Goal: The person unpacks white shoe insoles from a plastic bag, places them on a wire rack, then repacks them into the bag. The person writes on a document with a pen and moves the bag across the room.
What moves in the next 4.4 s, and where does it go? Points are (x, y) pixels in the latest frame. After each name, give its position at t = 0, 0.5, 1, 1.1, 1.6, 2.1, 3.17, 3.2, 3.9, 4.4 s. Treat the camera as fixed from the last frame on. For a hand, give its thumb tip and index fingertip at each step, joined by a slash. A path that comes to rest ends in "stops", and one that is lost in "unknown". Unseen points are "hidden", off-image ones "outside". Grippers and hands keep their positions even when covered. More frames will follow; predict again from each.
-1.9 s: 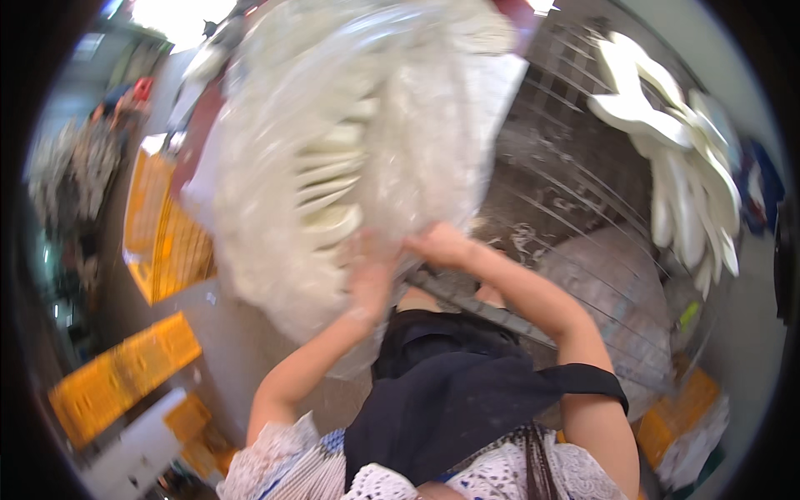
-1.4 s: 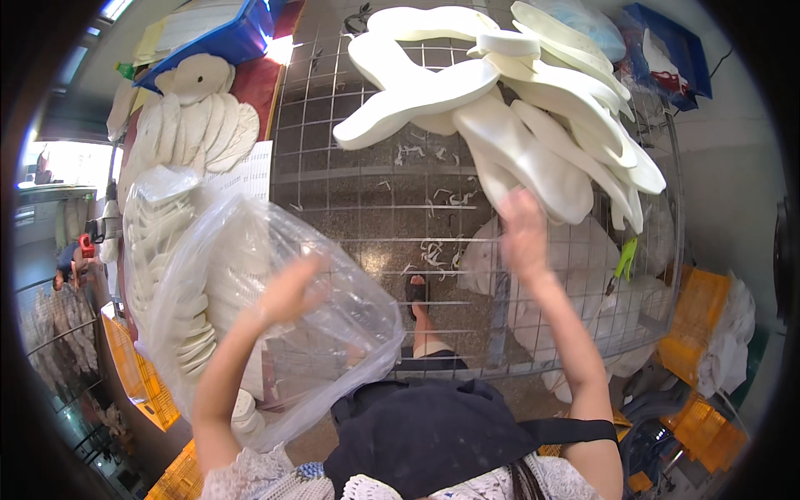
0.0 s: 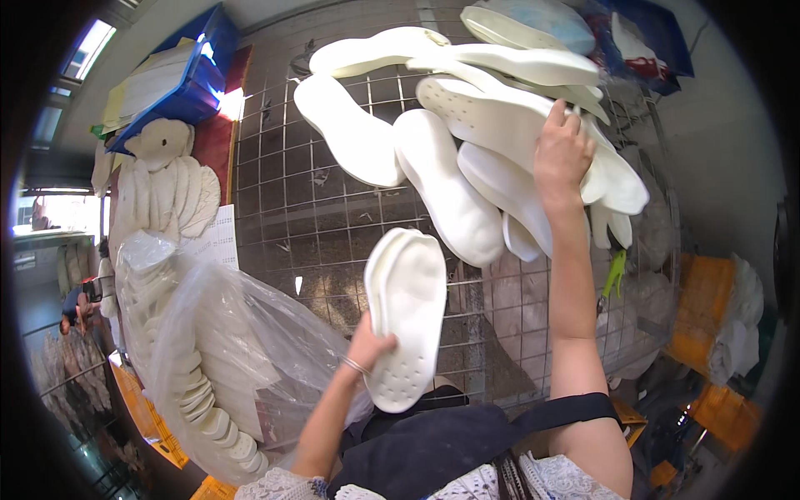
white shoe insole: (488, 115) (434, 140) stops
white shoe insole: hidden (562, 151) (562, 151) (547, 141) (415, 214) (392, 236) stops
white shoe insole: (385, 306) (353, 319) (348, 287) (359, 338) (396, 347) (269, 338) (301, 388) (298, 388) (260, 395) (278, 404)
white shoe insole: (408, 321) (369, 336) (367, 282) (366, 346) (396, 343) (285, 345) (298, 387) (295, 387) (255, 405) (250, 437)
white shoe insole: (502, 190) (517, 192) (358, 364) (358, 369) (397, 342) (299, 354) (292, 390) (289, 391) (257, 409) (252, 431)
white shoe insole: (616, 177) (616, 177) (616, 177) (616, 177) (555, 153) (309, 359) (289, 389) (287, 389) (280, 372) (292, 376)
white shoe insole: hidden (650, 222) (650, 222) (650, 222) (650, 222) (650, 222) (605, 170) (604, 164) (245, 419) (248, 418)
left hand: (395, 337)/(384, 314) (361, 355)/(368, 330) (328, 360)/(342, 335) (333, 364)/(348, 343) (357, 303)/(379, 294) (269, 359)/(294, 346) (258, 386)/(279, 373) (258, 387)/(278, 373) (268, 386)/(266, 377) (275, 423)/(285, 393)
right hand: (546, 128)/(556, 115) (550, 232)/(552, 204) (499, 183)/(500, 147) (558, 153)/(583, 145) (546, 186)/(564, 138) (475, 235)/(501, 180) (600, 187)/(606, 178) (604, 183)/(604, 176) (323, 404)/(300, 381) (345, 422)/(329, 393)

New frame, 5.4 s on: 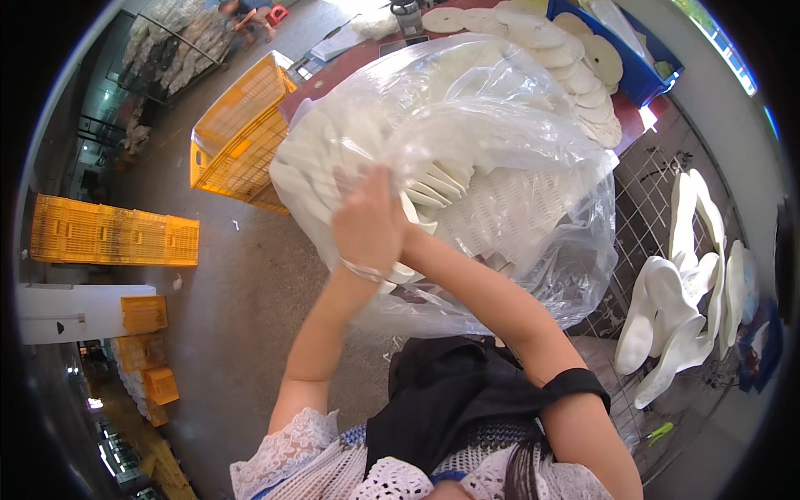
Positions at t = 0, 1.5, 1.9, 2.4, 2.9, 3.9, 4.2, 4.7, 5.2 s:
clear plastic bag of insoles: (444, 187) (474, 193) (474, 193) (474, 193) (474, 193) (474, 193) (455, 193) (457, 174) (493, 182)
white shoe insole: (646, 334) (646, 334) (646, 334) (646, 334) (665, 267) (610, 324) (647, 325) hidden hidden
white shoe insole: (700, 278) (700, 278) (700, 278) (706, 288) (607, 322) (621, 323) (656, 324) hidden hidden
white shoe insole: (635, 335) (662, 331) (649, 359) (619, 304) (603, 356) (604, 313) (654, 324) hidden hidden
white shoe insole: (669, 297) (658, 341) (632, 363) (619, 308) (609, 346) (616, 319) (655, 324) hidden hidden
white shoe insole: (671, 360) (671, 360) (671, 360) (671, 360) (671, 360) (614, 345) (642, 326) hidden hidden
left hand: (393, 199)/(387, 175) (640, 317)/(622, 334) (614, 340)/(596, 348) (608, 296)/(599, 297) (602, 288)/(597, 300) (588, 364)/(588, 336) (425, 170)/(417, 117) (502, 98)/(501, 51) (387, 49)/(401, 28)
right hand: (347, 218)/(339, 179) (641, 364)/(645, 354) (616, 383)/(617, 381) (695, 300)/(687, 292) (659, 315)/(666, 313) (579, 316)/(631, 296) (671, 335)/(681, 289) (412, 114)/(416, 84) (655, 313)/(668, 306)

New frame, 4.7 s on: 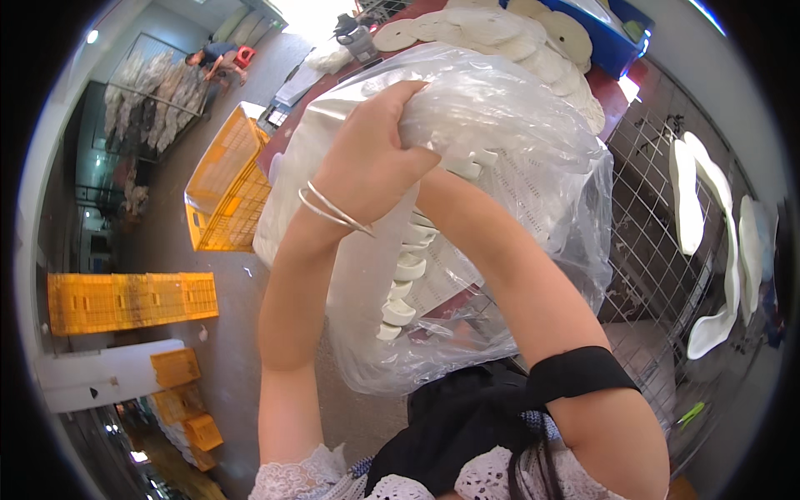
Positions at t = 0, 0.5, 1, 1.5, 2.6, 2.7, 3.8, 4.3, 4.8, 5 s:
clear plastic bag of insoles: (431, 212) (473, 208) (473, 208) (473, 208) (473, 208) (473, 208) (473, 208) (437, 217) (453, 198) (446, 195)
white shoe insole: (712, 331) (712, 331) (695, 331) (708, 333) stops
white shoe insole: (710, 172) (710, 172) (710, 172) (710, 172) (708, 174) (705, 172) (653, 323) (643, 301) hidden hidden
white shoe insole: (731, 262) (731, 262) (731, 262) (709, 264) (674, 333) (670, 331) (613, 308) (600, 326) hidden hidden
white shoe insole: (747, 264) (747, 264) (747, 264) (746, 263) (644, 332) (638, 330) (619, 311) (610, 311) hidden hidden
white shoe insole: (745, 297) (745, 297) (745, 297) (745, 297) (670, 285) (664, 283) (624, 313) (608, 294) hidden hidden
left hand: (439, 149)/(431, 87) (328, 102)/(337, 74) (694, 280)/(696, 265) (704, 250)/(703, 258) (644, 281)/(633, 292) (635, 281)/(624, 292) (600, 347)/(597, 334) (416, 132)/(381, 95) (549, 97)/(516, 76) (577, 208)/(584, 172)
right hand: (372, 163)/(370, 127) (668, 301)/(682, 290) (707, 327)/(726, 328) (743, 285)/(753, 277) (708, 199)/(721, 186) (709, 197)/(718, 182) (603, 378)/(635, 353) (643, 383)/(658, 329) (482, 173)/(481, 129) (444, 160)/(448, 108)

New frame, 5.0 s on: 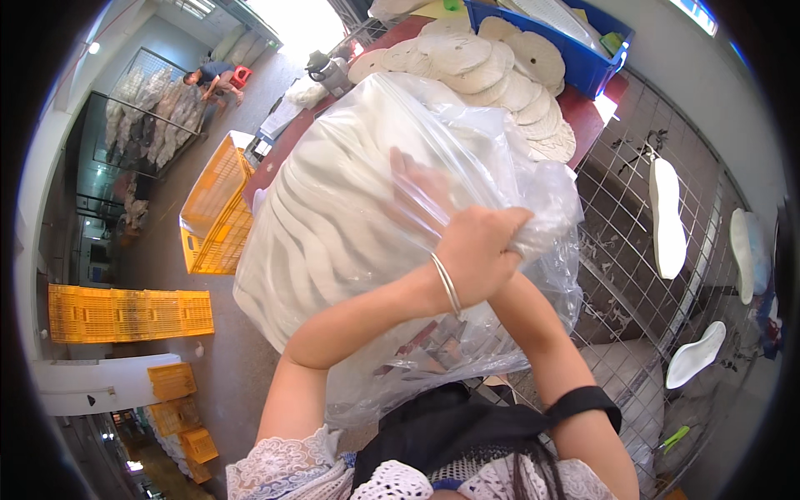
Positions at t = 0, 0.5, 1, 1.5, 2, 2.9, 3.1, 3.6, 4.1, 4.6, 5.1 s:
clear plastic bag of insoles: (400, 237) (434, 256) (469, 245) (469, 245) (469, 245) (429, 241) (436, 236) (413, 214) (408, 258) (423, 269) (408, 264)
white shoe insole: (668, 219) (665, 214) (683, 265) (648, 298) (652, 279) (517, 250) (530, 165) hidden hidden hidden hidden
white shoe insole: (696, 355) (696, 355) (679, 357) (659, 308) (648, 290) (525, 240) (535, 157) hidden hidden hidden hidden
white shoe insole: (742, 256) (742, 256) (742, 256) (739, 252) (673, 292) (540, 234) (540, 154) hidden hidden hidden hidden
left hand: (511, 257)/(523, 217) (340, 139)/(327, 115) (680, 261)/(679, 254) (646, 281)/(645, 289) (643, 294)/(636, 267) (466, 67)/(465, 54) (491, 70)/(492, 62) (460, 125)/(428, 56) (283, 316)/(253, 208) (513, 371)/(525, 350) (353, 143)/(363, 134)
right hand: (397, 203)/(399, 152) (649, 260)/(680, 239) (692, 357)/(698, 363) (734, 280)/(746, 271) (670, 326)/(666, 318) (532, 282)/(542, 194) (437, 156)/(431, 107) (426, 120)/(423, 91) (527, 340)/(525, 334) (503, 381)/(535, 347) (496, 299)/(501, 276)

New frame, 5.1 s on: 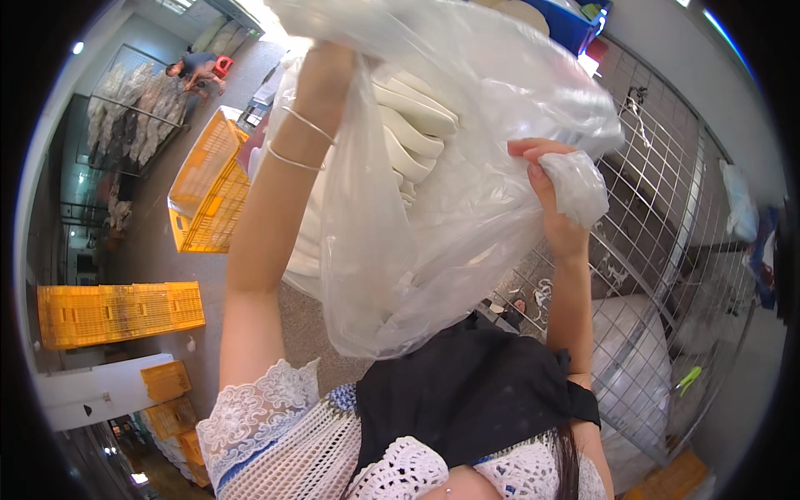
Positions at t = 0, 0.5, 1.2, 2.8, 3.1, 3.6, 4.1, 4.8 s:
clear plastic bag of insoles: (425, 175) (441, 178) (408, 172) (399, 173) (397, 180) (390, 185) (388, 185) (405, 170)
left hand: (380, 54)/(385, 52) (363, 30)/(380, 28) (331, 63)/(342, 59) (371, 158)/(380, 124) (367, 161)/(370, 131) (380, 156)/(381, 125) (387, 152)/(389, 118) (503, 210)/(540, 176)
right hand: (523, 176)/(526, 150) (552, 206)/(542, 169) (587, 242)/(583, 239) (444, 174)/(448, 171) (435, 176)/(440, 176) (443, 169)/(444, 167) (444, 163)/(449, 159) (503, 206)/(509, 182)

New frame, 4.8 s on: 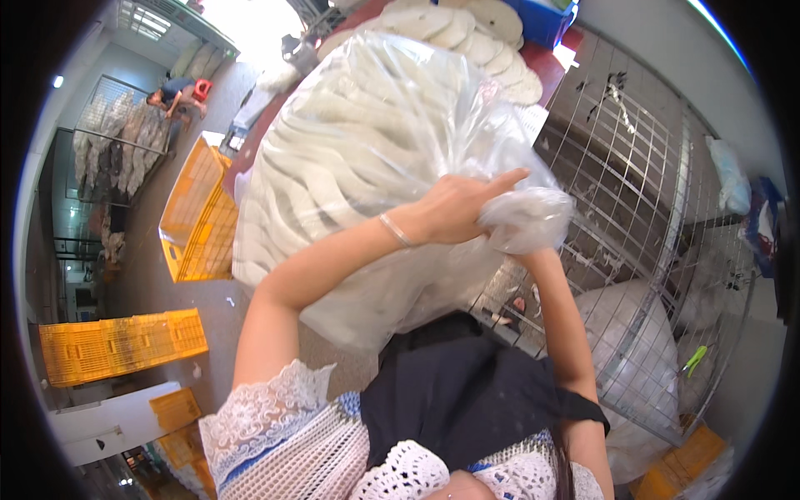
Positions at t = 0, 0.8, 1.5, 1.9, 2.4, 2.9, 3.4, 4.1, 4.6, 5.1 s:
clear plastic bag of insoles: (388, 187) (380, 189) (323, 159) (397, 179) (412, 185) (413, 188) (392, 188) (494, 207) (662, 233) (662, 233)
left hand: (490, 219)/(524, 181) (469, 153)/(465, 170) (270, 116)/(267, 119) (384, 61)/(391, 46) (452, 195)/(453, 169) (481, 174)/(488, 151) (426, 164)/(424, 114) (456, 338)/(471, 322) (348, 259)/(355, 256) (254, 227)/(267, 221)
right hand: (490, 214)/(494, 188) (475, 200)/(466, 184) (254, 206)/(239, 180) (430, 189)/(436, 161) (481, 179)/(462, 173) (500, 150)/(504, 143) (414, 100)/(421, 94) (685, 132)/(669, 122) (766, 207)/(771, 192) outside

